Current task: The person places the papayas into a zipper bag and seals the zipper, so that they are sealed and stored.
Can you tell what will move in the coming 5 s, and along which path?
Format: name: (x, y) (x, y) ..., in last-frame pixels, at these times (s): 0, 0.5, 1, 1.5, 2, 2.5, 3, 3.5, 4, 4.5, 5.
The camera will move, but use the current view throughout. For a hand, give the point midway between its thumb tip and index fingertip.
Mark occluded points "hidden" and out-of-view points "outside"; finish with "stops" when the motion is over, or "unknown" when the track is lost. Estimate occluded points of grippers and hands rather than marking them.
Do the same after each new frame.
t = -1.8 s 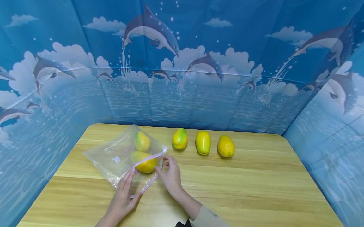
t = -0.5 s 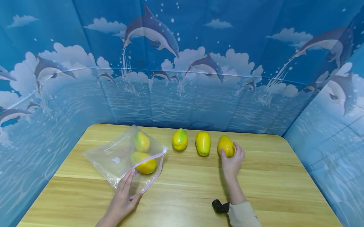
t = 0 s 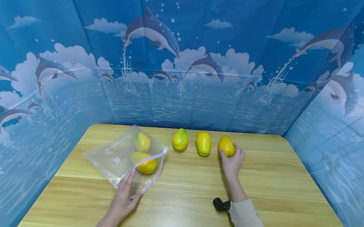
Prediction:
yellow papaya: (226, 146) (227, 147) (229, 147) (225, 141) (203, 149) (184, 164) (169, 176) (164, 177) (160, 175) (156, 172) (153, 171)
yellow papaya: (144, 163) (144, 163) (144, 163) (144, 163) (144, 163) (144, 163) (144, 163) (144, 163) (139, 160) (136, 157) (133, 156)
right hand: (233, 147) (233, 148) (236, 148) (232, 144) (212, 153) (193, 166) (178, 177) (174, 178) (169, 175) (166, 171) (164, 170)

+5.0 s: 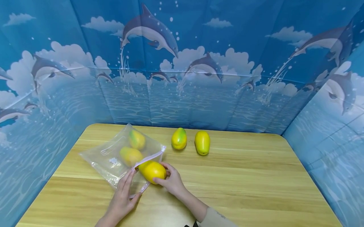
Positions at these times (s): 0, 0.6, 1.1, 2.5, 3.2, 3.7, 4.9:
yellow papaya: (152, 172) (149, 168) (147, 165) (147, 156) stops
yellow papaya: (131, 156) (127, 154) (124, 153) stops
right hand: (162, 170) (157, 168) (156, 165) (158, 160) (158, 161) (179, 151) (209, 145)

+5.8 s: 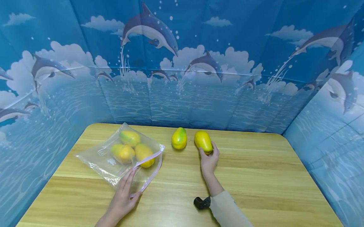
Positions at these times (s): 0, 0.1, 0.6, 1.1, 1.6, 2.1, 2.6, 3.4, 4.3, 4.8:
yellow papaya: (204, 142) (204, 142) (198, 138) (177, 150) (163, 165) (154, 173) (147, 175) (139, 172) (133, 167) (131, 167)
right hand: (211, 145) (211, 145) (207, 142) (188, 154) (176, 167) (167, 173) (159, 174) (151, 173) (149, 170) (147, 169)

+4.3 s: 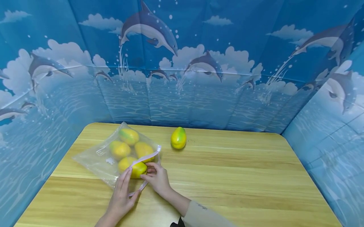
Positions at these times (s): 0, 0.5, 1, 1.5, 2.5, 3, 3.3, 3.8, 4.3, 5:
yellow papaya: (133, 168) (131, 167) (128, 166) (124, 164) stops
yellow papaya with green tip: (179, 138) (179, 138) (179, 138) (179, 138) (178, 137) (179, 137) (180, 137) (181, 136) (181, 138) (176, 146)
right hand: (149, 170) (146, 169) (144, 170) (150, 168) (181, 138) (184, 138) (186, 138) (188, 137) (188, 140) (186, 147)

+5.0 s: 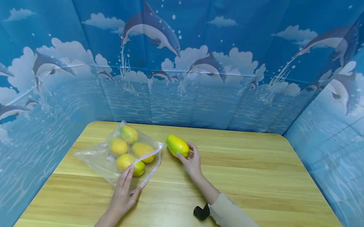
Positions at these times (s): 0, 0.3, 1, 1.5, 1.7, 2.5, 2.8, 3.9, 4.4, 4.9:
clear plastic zipper bag: (122, 154) (122, 155) (122, 154) (122, 154) (121, 154) (119, 154) (119, 154) (117, 156) (117, 156) (115, 159)
yellow papaya with green tip: (177, 146) (176, 153) (163, 168) (158, 169) (157, 169) (150, 169) (150, 169) (146, 165) (143, 167) (139, 167)
right hand: (187, 148) (185, 154) (175, 167) (169, 168) (168, 167) (162, 167) (162, 167) (155, 164) (153, 165) (152, 167)

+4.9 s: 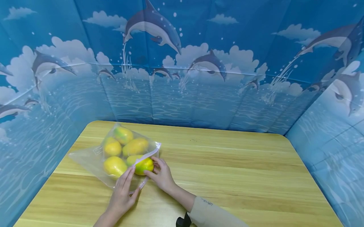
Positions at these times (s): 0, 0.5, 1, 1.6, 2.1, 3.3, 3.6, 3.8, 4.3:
yellow papaya with green tip: (140, 165) (137, 165) (132, 166) (130, 164) stops
right hand: (154, 165) (150, 166) (147, 168) (145, 166) (145, 165) (162, 142) stops

